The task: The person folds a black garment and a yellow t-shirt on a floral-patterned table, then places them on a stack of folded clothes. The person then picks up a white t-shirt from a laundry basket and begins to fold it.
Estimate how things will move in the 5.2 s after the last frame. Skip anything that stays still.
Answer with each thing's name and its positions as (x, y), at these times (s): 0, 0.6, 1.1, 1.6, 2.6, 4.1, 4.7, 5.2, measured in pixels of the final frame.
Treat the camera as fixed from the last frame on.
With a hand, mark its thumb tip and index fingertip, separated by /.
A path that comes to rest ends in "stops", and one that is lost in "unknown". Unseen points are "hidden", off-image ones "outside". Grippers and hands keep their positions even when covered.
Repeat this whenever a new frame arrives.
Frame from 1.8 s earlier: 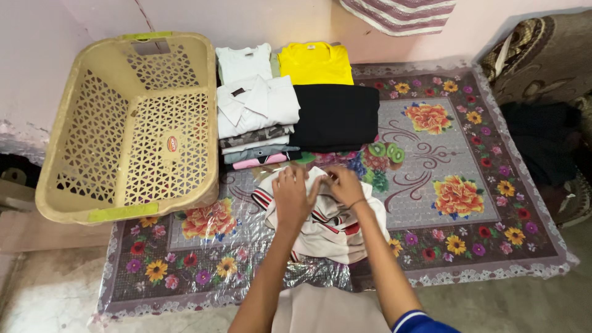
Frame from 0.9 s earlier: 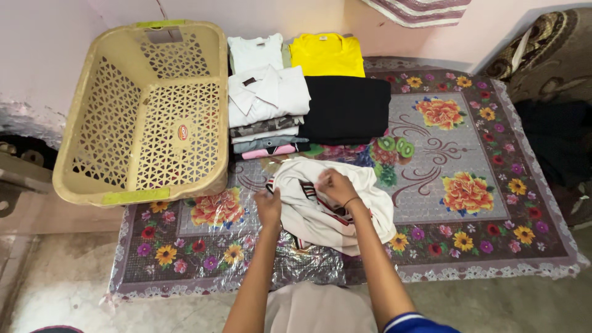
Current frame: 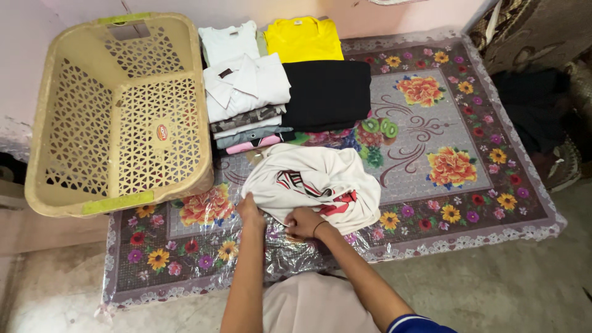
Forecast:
white basketball jersey with red lettering: (313, 188) (313, 187) (317, 185) (314, 184) (316, 188) (324, 189) (325, 190) (312, 185)
left hand: (248, 190)/(246, 192) (311, 206)/(305, 186) (305, 174)/(307, 169) (276, 194)/(280, 184) (289, 193)/(291, 191) (285, 185)/(271, 180) (261, 176)/(256, 166) (250, 202)/(248, 198)
right hand: (285, 230)/(286, 224) (342, 207)/(356, 199) (350, 197)/(361, 195) (374, 208)/(375, 202) (383, 189)/(388, 186) (360, 198)/(368, 190) (347, 193)/(355, 189) (371, 199)/(379, 190)

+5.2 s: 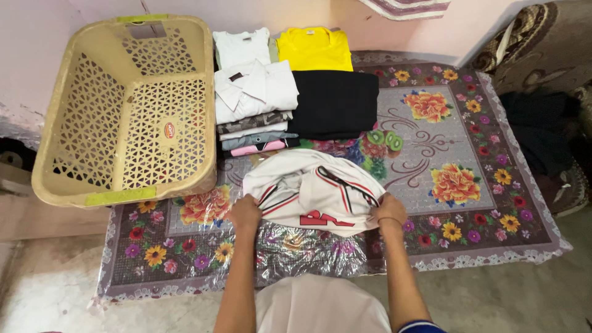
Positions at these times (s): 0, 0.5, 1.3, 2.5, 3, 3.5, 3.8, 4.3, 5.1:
left hand: (252, 206)/(251, 202) (290, 197)/(284, 186) (267, 197)/(254, 186) (254, 178)/(243, 169) (305, 192)/(294, 203) (277, 166)/(256, 162) (264, 181)/(244, 169) (303, 187)/(295, 187) (295, 175)/(292, 169)
right hand: (373, 210)/(381, 201) (322, 190)/(332, 183) (315, 209)/(329, 203) (354, 182)/(347, 187) (366, 200)/(379, 198) (341, 185)/(348, 185) (308, 206)/(307, 202) (328, 221)/(336, 221) (334, 178)/(328, 177)

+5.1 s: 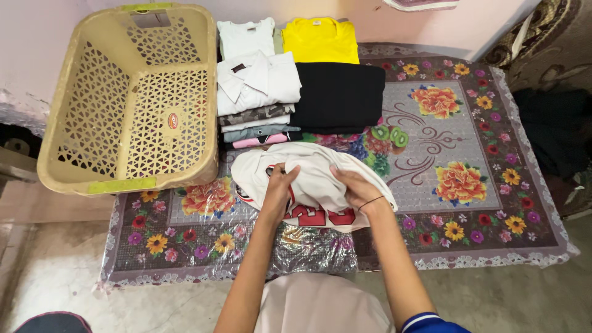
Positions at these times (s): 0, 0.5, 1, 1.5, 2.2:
left hand: (298, 166)/(295, 161) (263, 177)/(257, 170) (288, 180)/(282, 175) (314, 175)/(309, 173) (318, 184)/(328, 177)
right hand: (337, 171)/(331, 170) (302, 193)/(297, 178) (333, 193)/(344, 185) (328, 182)/(325, 177) (385, 203)/(381, 190)

